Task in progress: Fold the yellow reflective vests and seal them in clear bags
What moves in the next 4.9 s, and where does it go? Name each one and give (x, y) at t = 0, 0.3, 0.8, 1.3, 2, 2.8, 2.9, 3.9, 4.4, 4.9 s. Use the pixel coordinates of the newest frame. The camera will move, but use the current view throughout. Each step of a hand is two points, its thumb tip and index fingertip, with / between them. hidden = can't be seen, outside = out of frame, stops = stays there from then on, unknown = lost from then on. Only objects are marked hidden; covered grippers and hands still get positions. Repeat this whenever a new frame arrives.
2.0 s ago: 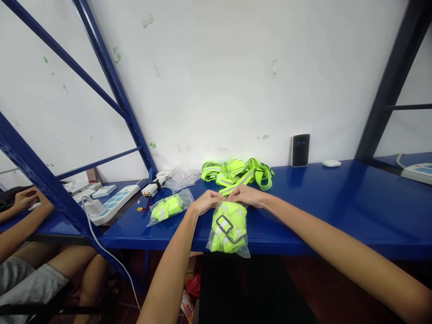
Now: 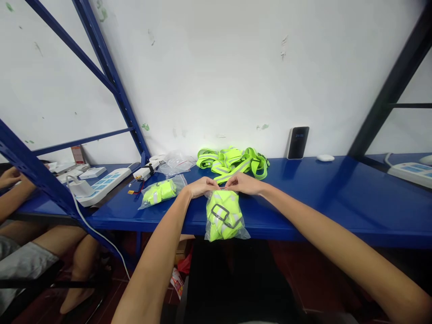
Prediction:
yellow reflective vest in clear bag: (225, 215) (226, 214) (226, 213) (229, 214) (232, 214) (234, 211) (235, 211) (236, 213) (267, 184) (295, 176)
yellow reflective vest in clear bag: (161, 192) (161, 192) (161, 192) (161, 192) (161, 192) (161, 192) (161, 192) (161, 192) (164, 192) (199, 192)
left hand: (222, 190)/(221, 192) (223, 189)/(223, 192) (223, 189)/(221, 191) (224, 188)/(221, 192) (226, 190)/(222, 193) (227, 185)/(220, 190) (226, 185)/(221, 190) (216, 179)/(218, 186) (161, 204)/(162, 184) (188, 204)/(191, 187)
right hand: (225, 191)/(226, 194) (225, 189)/(227, 193) (225, 189)/(225, 192) (222, 188)/(224, 191) (226, 187)/(228, 192) (224, 185)/(230, 188) (224, 185)/(229, 188) (223, 178)/(230, 187) (281, 157)/(276, 161) unknown

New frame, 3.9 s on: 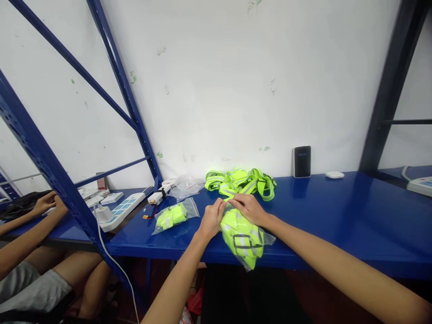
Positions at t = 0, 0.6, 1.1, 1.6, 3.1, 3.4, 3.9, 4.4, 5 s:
yellow reflective vest in clear bag: (244, 237) (271, 206) (300, 197) (324, 190) (330, 188) stops
yellow reflective vest in clear bag: (173, 216) (175, 215) (208, 215) (302, 203) (311, 201) stops
yellow reflective strap vest with black buckle: (232, 182) (232, 182) (232, 182) (232, 182) (221, 189) (225, 187) (227, 189) (225, 202) (220, 195)
left hand: (223, 202)/(225, 208) (172, 228)/(173, 208) (198, 228)/(201, 211) (350, 221)/(311, 194) unknown
right hand: (230, 201)/(237, 209) (283, 179)/(280, 182) unknown

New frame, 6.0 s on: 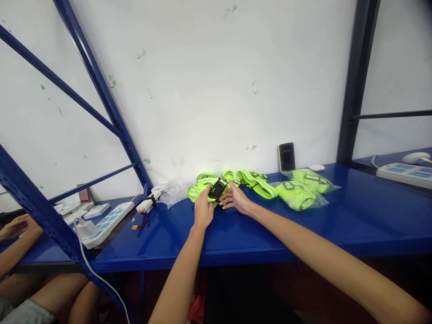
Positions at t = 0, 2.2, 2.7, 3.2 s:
left hand: (210, 203)/(211, 185) (218, 199)/(217, 195) (201, 193)/(203, 188) (205, 196)/(206, 188)
right hand: (226, 181)/(223, 193) (219, 194)/(230, 198) (221, 189)/(231, 192) (221, 192)/(224, 193)

